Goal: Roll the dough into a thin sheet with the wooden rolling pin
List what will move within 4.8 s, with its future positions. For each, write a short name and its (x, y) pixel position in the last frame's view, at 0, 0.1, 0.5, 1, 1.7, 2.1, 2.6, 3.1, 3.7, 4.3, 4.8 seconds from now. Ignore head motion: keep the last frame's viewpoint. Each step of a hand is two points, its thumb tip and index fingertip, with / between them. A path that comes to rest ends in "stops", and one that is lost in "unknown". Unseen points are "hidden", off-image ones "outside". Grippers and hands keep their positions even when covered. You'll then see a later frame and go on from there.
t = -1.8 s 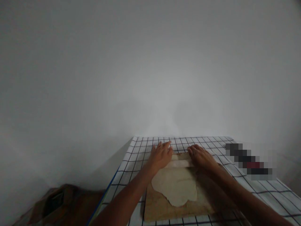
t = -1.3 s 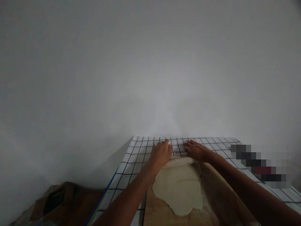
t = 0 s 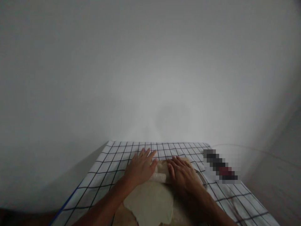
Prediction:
wooden rolling pin: (159, 178) (161, 174) (159, 170) (159, 194) (182, 150) (186, 148) (187, 148) (187, 151) (189, 149) (194, 145) (190, 145)
flat sheet of pale dough: (150, 200) (152, 196) (151, 193) (156, 202) (160, 185) (160, 192) (159, 194) (160, 195) (167, 179) (159, 186) (164, 189)
left hand: (155, 161)/(157, 154) (155, 157)/(157, 152) (154, 151)/(154, 146) (152, 185)/(155, 168) (153, 180)/(156, 168) outside/(160, 200) outside/(161, 220) outside/(169, 213) (158, 183)/(166, 180) (158, 163)/(158, 157) (161, 182)/(159, 163)
right hand: (170, 166)/(168, 160) (169, 160)/(168, 156) (170, 160)/(167, 157) (171, 195)/(167, 177) (182, 158)/(184, 163) (186, 160)/(187, 166) (188, 160)/(188, 167) (189, 161)/(188, 166) (190, 159)/(190, 167) (195, 154)/(194, 161) (191, 156)/(192, 164)

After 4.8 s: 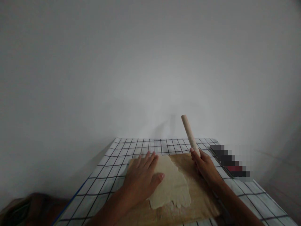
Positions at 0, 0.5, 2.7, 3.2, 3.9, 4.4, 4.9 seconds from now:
wooden rolling pin: (192, 140) (191, 141) (213, 223) outside (235, 220) (242, 212) (238, 200)
flat sheet of pale dough: (166, 183) (163, 180) (157, 174) (157, 174) (165, 181) (163, 183) (154, 186)
left hand: (162, 176)/(160, 158) (173, 194)/(179, 172) (210, 186)/(208, 170) (203, 197)/(205, 176) (165, 158)/(165, 153) (167, 159)/(165, 156) (145, 170)/(143, 165)

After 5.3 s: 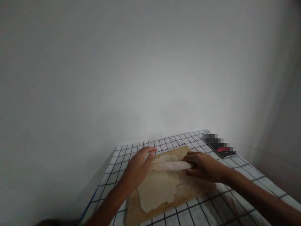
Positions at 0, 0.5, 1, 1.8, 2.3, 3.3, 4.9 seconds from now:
wooden rolling pin: (170, 166) (168, 167) (163, 162) (167, 170) (164, 158) (165, 164) (163, 154)
left hand: (153, 152)/(156, 150) (156, 161)/(161, 154) (155, 153)/(157, 153) (160, 166)/(164, 155) (156, 155)/(157, 156) (157, 163)/(159, 155) (162, 141)/(158, 146)
right hand: (186, 171)/(183, 166) (172, 152)/(173, 155) (163, 145)/(163, 147) (173, 161)/(170, 154) (164, 140)/(165, 141) (170, 154)/(170, 148) (165, 142)/(169, 143)

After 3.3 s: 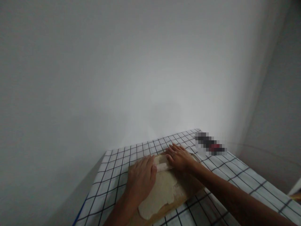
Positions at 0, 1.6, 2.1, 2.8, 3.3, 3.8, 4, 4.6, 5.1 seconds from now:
wooden rolling pin: (162, 166) (159, 155) (158, 157) (156, 164) (155, 158) (156, 156) (161, 156) (159, 160) (162, 155)
flat sheet of pale dough: (160, 187) (156, 184) (157, 185) (154, 186) (154, 183) (155, 181) (157, 180) (159, 179) (160, 178)
left hand: (155, 166)/(156, 157) (157, 143)/(153, 147) (155, 144)/(154, 147) (151, 159)/(152, 158) (153, 147)/(152, 152) (155, 150)/(151, 149) (153, 150)/(154, 150) (152, 148)/(151, 151) (153, 144)/(151, 146)
right hand: (167, 155)/(166, 149) (160, 144)/(164, 144) (160, 151)/(162, 148) (158, 156)/(159, 157) (157, 148)/(159, 150) (155, 140)/(157, 144) (175, 127)/(161, 127) (167, 146)/(166, 148) (166, 142)/(169, 142)

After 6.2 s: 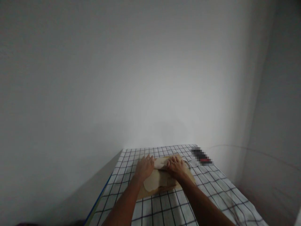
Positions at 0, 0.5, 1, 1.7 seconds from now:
wooden rolling pin: (160, 166) (159, 176) (161, 166) (163, 160)
left hand: (153, 162)/(153, 158) (149, 174)/(148, 167) (155, 159)/(153, 156) (158, 151)/(157, 148)
right hand: (169, 162)/(168, 161) (168, 174)/(168, 168) (169, 160)/(169, 157) (169, 155)/(170, 151)

